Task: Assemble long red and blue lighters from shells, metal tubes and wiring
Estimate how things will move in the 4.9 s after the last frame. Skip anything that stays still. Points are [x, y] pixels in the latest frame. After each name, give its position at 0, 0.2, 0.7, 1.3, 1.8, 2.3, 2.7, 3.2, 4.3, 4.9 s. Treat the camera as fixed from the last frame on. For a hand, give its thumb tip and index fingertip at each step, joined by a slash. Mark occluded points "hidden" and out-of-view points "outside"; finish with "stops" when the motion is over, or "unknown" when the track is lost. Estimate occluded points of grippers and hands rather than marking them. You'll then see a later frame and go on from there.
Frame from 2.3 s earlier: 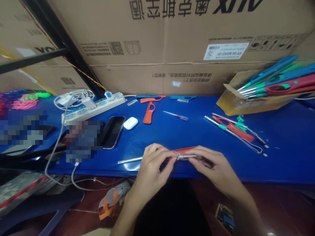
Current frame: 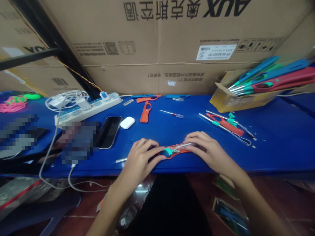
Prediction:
long red lighter body with metal tube: [170, 151] [170, 151] [173, 151] [174, 150] [173, 149] [176, 150] [167, 149] [164, 139] stops
red lighter shell half: [146, 112] [146, 112] [146, 112] [146, 112] [146, 112] [146, 112] [146, 112] [146, 112] [169, 114] [173, 122]
left hand: [165, 157]/[167, 149] [165, 156]/[167, 149] [169, 157]/[172, 146] [175, 157]/[179, 148] [175, 156]/[178, 149] [175, 156]/[177, 146] [152, 151]/[153, 139] [140, 110]/[140, 111] [164, 116]/[165, 105] [158, 120]/[160, 116]
right hand: [189, 146]/[182, 145] [189, 143]/[181, 144] [188, 145]/[182, 145] [189, 147]/[182, 146] [188, 150]/[181, 147] [188, 154]/[181, 145] [188, 157]/[183, 147] [186, 146]/[180, 139] [175, 120]/[172, 112] [179, 126]/[175, 117]

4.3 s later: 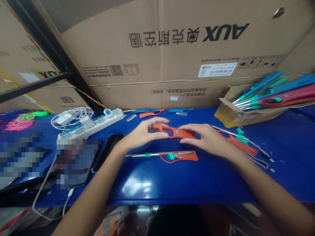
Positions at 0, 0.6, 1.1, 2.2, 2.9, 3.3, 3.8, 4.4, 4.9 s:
long red lighter body with metal tube: [168, 156] [168, 156] [168, 156] [170, 157] [167, 156] [170, 159] [172, 162] [171, 158] [167, 175]
red lighter shell half: [173, 132] [178, 140] [180, 153] [177, 156] [175, 156] [178, 160] [177, 163] [183, 167] [179, 185]
left hand: [169, 136]/[170, 123] [162, 141]/[164, 135] [161, 149]/[163, 144] [159, 156]/[160, 151] [159, 156]/[160, 153] [159, 160]/[168, 152] [164, 164]/[171, 161] [128, 163]/[129, 143] [169, 176]/[171, 169]
right hand: [181, 140]/[176, 131] [185, 146]/[180, 135] [191, 158]/[188, 145] [185, 161]/[182, 155] [189, 165]/[183, 153] [189, 167]/[182, 160] [179, 170]/[182, 163] [185, 183]/[187, 172] [181, 197]/[181, 184]

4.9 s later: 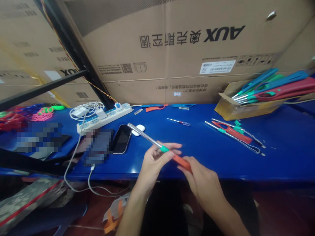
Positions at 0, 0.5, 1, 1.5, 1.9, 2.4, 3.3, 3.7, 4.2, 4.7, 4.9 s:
long red lighter body with metal tube: [171, 155] [172, 155] [165, 148] [151, 141] [158, 141] [158, 139] [153, 135] [154, 134] [153, 133] [153, 135] [153, 138]
red lighter shell half: [181, 161] [181, 161] [173, 161] [159, 159] [165, 155] [162, 152] [157, 145] [158, 145] [157, 145] [156, 146] [157, 148]
left hand: [173, 151]/[175, 147] [164, 145]/[176, 153] [173, 146]/[185, 148] [160, 134]/[161, 141] [158, 136]/[165, 138] [155, 134]/[166, 136] [151, 133]/[160, 133] [152, 134]/[161, 131] [149, 134]/[161, 137] [149, 134]/[161, 135] [149, 135]/[160, 133]
right hand: [183, 166]/[182, 161] [183, 167]/[181, 163] [172, 159]/[165, 168] [279, 151]/[285, 148] [276, 153]/[275, 148] [274, 151]/[274, 150] [168, 159]/[165, 164] [168, 158]/[165, 163] [167, 159]/[165, 162] [166, 161]/[164, 162] [167, 157]/[166, 150]

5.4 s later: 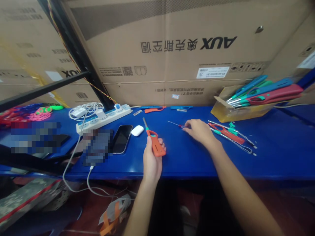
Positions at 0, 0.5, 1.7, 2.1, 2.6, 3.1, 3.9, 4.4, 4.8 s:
long red lighter body with metal tube: [153, 138] [163, 137] [179, 142] [178, 143] [178, 143] [177, 139] [177, 140] [176, 140] [174, 140]
red lighter shell half: [157, 145] [169, 148] [181, 152] [181, 152] [181, 152] [184, 156] [185, 156] [184, 157] [182, 161]
small screwdriver: [179, 125] [198, 150] [198, 153] [197, 153] [197, 153] [198, 153] [194, 149] [197, 153] [191, 156]
left hand: [151, 135]/[158, 137] [167, 136]/[168, 138] [181, 145]/[179, 143] [179, 145]/[179, 144] [179, 146]/[179, 143] [183, 151]/[187, 144] [184, 151]/[188, 145] [184, 150]/[187, 144] [183, 150]/[186, 147]
right hand: [185, 128]/[185, 127] [206, 147]/[209, 142] [202, 149]/[206, 138] [199, 150]/[202, 139] [199, 150]/[202, 139] [196, 153]/[202, 142] [193, 151]/[193, 139] [200, 148]/[198, 142] [190, 158]/[186, 148]

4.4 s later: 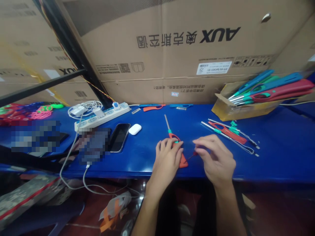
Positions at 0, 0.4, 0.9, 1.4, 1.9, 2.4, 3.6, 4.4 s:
small screwdriver: [193, 154] [186, 158] [188, 160] [189, 156] [184, 158] [185, 159] [185, 159] [187, 162]
left hand: [181, 149]/[185, 144] [181, 150]/[184, 147] [178, 149]/[182, 144] [179, 149]/[182, 144] [180, 151]/[182, 143] [180, 149]/[179, 140] stops
right hand: [197, 149]/[194, 142] [186, 159]/[181, 149] [190, 158]/[181, 144] [187, 159]/[183, 148] [182, 160]/[178, 148] [189, 164]/[182, 152] [187, 162]/[179, 149] [191, 159]/[183, 153]

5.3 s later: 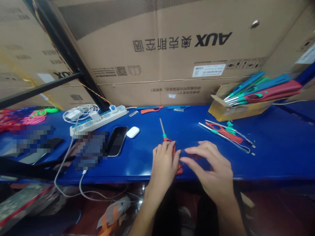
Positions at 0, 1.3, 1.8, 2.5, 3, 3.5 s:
long red lighter body with metal tube: [167, 141] [167, 142] [181, 145] [177, 144] [211, 135] [194, 137]
red lighter shell half: [178, 163] [179, 163] [189, 154] [183, 148] [206, 146] [198, 145]
small screwdriver: [184, 163] [200, 164] [211, 149] stops
left hand: [176, 151]/[177, 143] [177, 150]/[175, 142] [185, 157]/[186, 144] [165, 152]/[164, 138] [170, 153]/[170, 140] [173, 153]/[177, 143]
right hand: [183, 158]/[182, 153] [192, 147]/[203, 164] [218, 135]/[217, 145] [186, 152]/[184, 143] [200, 143]/[197, 145] [191, 142]/[190, 155]

